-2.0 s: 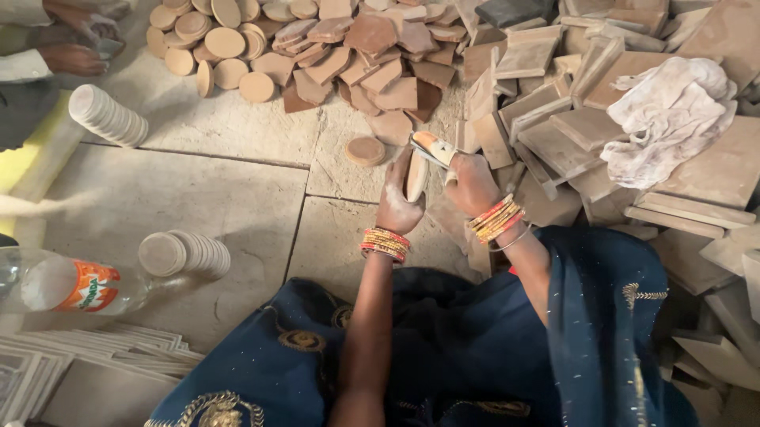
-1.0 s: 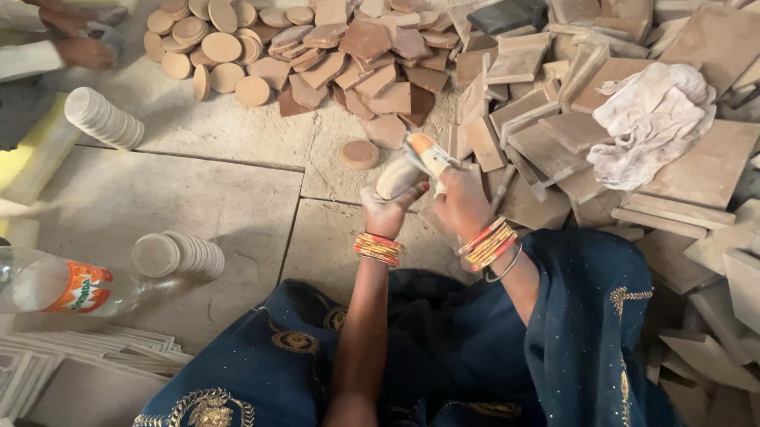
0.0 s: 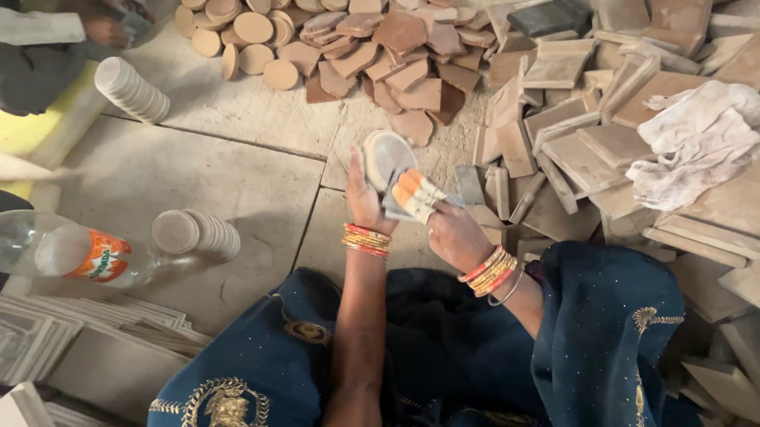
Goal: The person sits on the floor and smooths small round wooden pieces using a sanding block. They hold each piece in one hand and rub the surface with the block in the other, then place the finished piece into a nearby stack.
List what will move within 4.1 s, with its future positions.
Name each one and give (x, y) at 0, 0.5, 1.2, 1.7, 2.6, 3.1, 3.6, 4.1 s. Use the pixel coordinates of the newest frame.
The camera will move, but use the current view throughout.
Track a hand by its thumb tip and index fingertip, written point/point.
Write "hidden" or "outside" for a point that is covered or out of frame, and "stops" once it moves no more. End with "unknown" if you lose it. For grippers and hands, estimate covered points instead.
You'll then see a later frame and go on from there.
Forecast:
pale round discs: (389, 160) (385, 164) (394, 168) (397, 168) (379, 166) (385, 176) (397, 172) (391, 175)
grey folded sanding pad: (406, 202) (400, 189) (412, 197) (411, 200) (399, 197) (421, 194) (428, 199) (421, 207)
left hand: (353, 151)/(388, 135) (358, 159)/(386, 147) (369, 154)/(395, 142) (373, 160)/(401, 152) (348, 158)/(370, 143) (356, 162)/(374, 147) (387, 162)/(396, 148) (392, 174)/(383, 145)
right hand: (434, 226)/(418, 205) (429, 227)/(411, 206) (437, 234)/(423, 207) (429, 230)/(414, 211) (429, 234)/(418, 216) (426, 205)/(429, 191) (433, 211)/(450, 191) (426, 225)/(445, 216)

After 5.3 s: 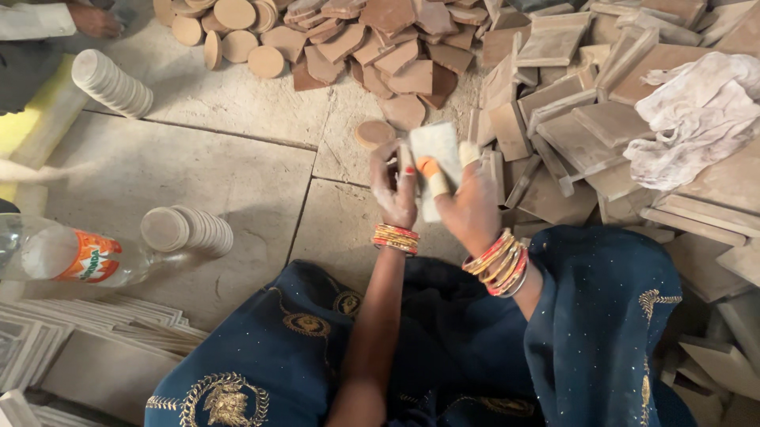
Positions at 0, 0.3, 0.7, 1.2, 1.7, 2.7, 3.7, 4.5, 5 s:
pale round discs: (405, 164) (394, 162) (424, 178) (375, 170) (387, 164) (330, 155) (377, 166) (381, 161) (371, 163)
grey folded sanding pad: (436, 164) (424, 178) (452, 143) (406, 177) (401, 175) (428, 172) (425, 192) (434, 181) (440, 169)
left hand: (407, 168)/(398, 144) (394, 163)/(384, 141) (438, 181)/(425, 154) (341, 157)/(366, 137) (361, 159)/(386, 141) (284, 163)/(309, 135) (355, 169)/(358, 133) (357, 172)/(355, 136) (347, 165)/(347, 133)
right hand: (434, 177)/(456, 155) (431, 200)/(450, 175) (444, 165)/(457, 147) (416, 194)/(421, 166) (411, 197)/(406, 178) (425, 179)/(428, 168) (417, 182)/(419, 171) (422, 176)/(429, 163) (433, 170)/(441, 152)

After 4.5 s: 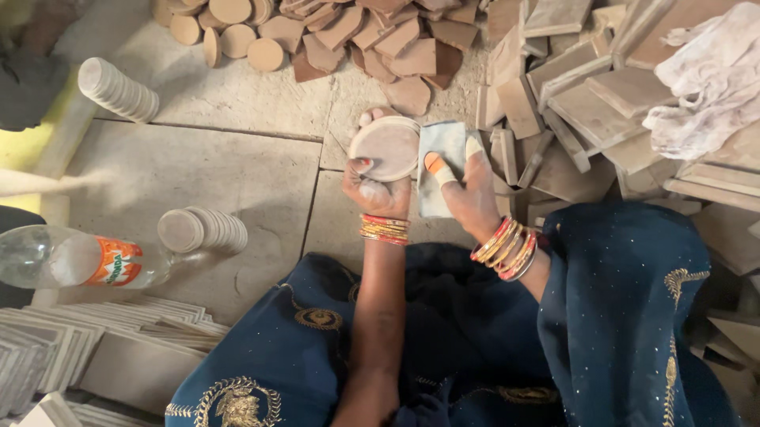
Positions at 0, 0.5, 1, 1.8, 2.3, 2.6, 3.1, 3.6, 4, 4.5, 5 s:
pale round discs: (386, 148) (376, 152) (380, 149) (412, 148) (455, 203) (451, 186) (392, 141) (395, 139) (418, 154) (405, 149) (397, 149)
grey folded sanding pad: (442, 166) (447, 153) (439, 166) (464, 150) (488, 169) (496, 136) (449, 151) (454, 151) (465, 145) (469, 137) (451, 150)
left hand: (362, 162)/(358, 124) (352, 155)/(350, 122) (378, 140)/(382, 122) (416, 147)/(413, 130) (459, 212)/(466, 180) (455, 198)/(458, 169) (384, 140)/(386, 129) (397, 140)/(388, 124) (423, 157)/(422, 138) (405, 144)/(403, 130) (405, 147)/(404, 134)
right hand: (429, 162)/(436, 147) (440, 154)/(448, 135) (439, 169)/(455, 152) (465, 157)/(482, 129) (490, 176)/(492, 153) (489, 146)/(491, 130) (444, 154)/(456, 138) (455, 164)/(470, 146) (469, 157)/(481, 131) (453, 129)/(462, 121) (436, 142)/(447, 128)

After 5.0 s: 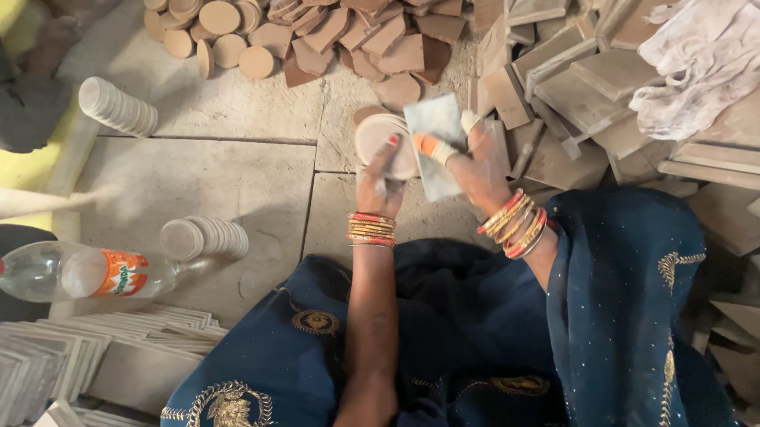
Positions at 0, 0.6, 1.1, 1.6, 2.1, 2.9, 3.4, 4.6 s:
pale round discs: (387, 147) (389, 146) (357, 132) (403, 140) (412, 144) (390, 141) (413, 148) (365, 152)
grey folded sanding pad: (437, 145) (462, 110) (429, 149) (443, 111) (426, 118) (417, 147) (449, 106) (400, 178)
left hand: (394, 145)/(393, 132) (379, 138)/(382, 123) (360, 139)/(347, 126) (419, 159)/(405, 127) (431, 165)/(417, 125) (416, 159)/(410, 129) (404, 150)/(412, 133) (330, 140)/(355, 121)
right hand: (420, 138)/(432, 123) (444, 113)/(461, 87) (425, 148)/(427, 133) (435, 135)/(443, 104) (448, 147)/(430, 101) (427, 174)/(401, 144) (463, 133)/(453, 100) (412, 200)/(384, 174)

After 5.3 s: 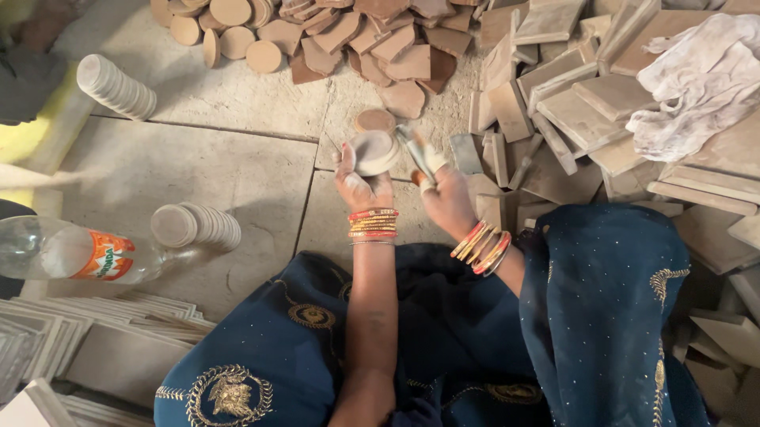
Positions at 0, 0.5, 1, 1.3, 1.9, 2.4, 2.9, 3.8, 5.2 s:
pale round discs: (373, 153) (412, 145) (419, 163) (408, 162) (398, 162) (400, 159) (371, 112) (364, 222) (356, 218)
grey folded sanding pad: (416, 154) (457, 127) (462, 125) (445, 149) (449, 155) (451, 147) (432, 149) (383, 204) (382, 201)
left hand: (345, 146)/(344, 141) (404, 148)/(382, 137) (438, 176)/(426, 163) (429, 172)/(423, 161) (417, 176)/(412, 159) (418, 176)/(414, 151) (378, 133)/(378, 101) (373, 227)/(369, 217) (364, 222)/(357, 214)
right hand: (421, 181)/(417, 164) (442, 146)/(442, 121) (459, 142)/(460, 123) (456, 158)/(449, 139) (471, 161)/(456, 145) (451, 162)/(441, 140) (414, 132)/(414, 129) (372, 209)/(371, 204) (384, 205)/(373, 202)

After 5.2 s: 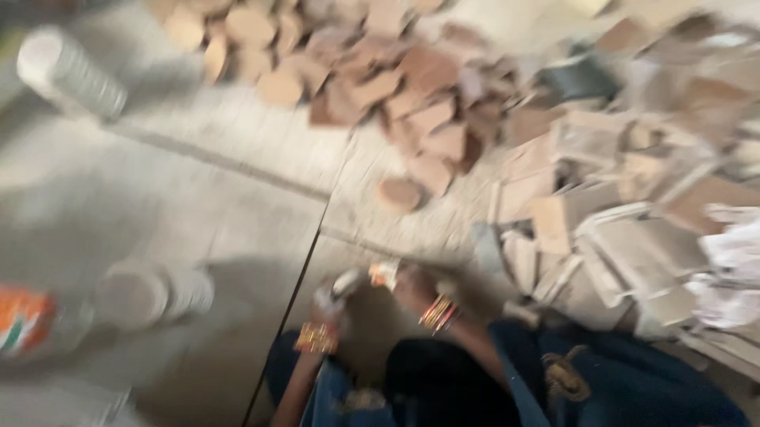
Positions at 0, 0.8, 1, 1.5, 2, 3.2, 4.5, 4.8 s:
pale round discs: (346, 282) (359, 288) (355, 287) (358, 286) (357, 286) (350, 294) (356, 303) (356, 299)
grey folded sanding pad: (386, 275) (372, 288) (382, 281) (373, 283) (384, 276) (389, 288) (367, 276) (395, 303)
left hand: (356, 289)/(347, 278) (365, 298)/(365, 278) (367, 295)/(360, 278) (367, 294)/(362, 277) (369, 294)/(362, 279) (358, 303)/(325, 276) (360, 329)/(341, 289) (362, 325)/(340, 288)
right hand: (387, 281)/(375, 274) (382, 291)/(379, 285) (392, 285)/(387, 282) (384, 283)/(385, 283) (401, 279)/(393, 270) (372, 285)/(379, 270) (380, 270)/(378, 266) (400, 298)/(390, 279)

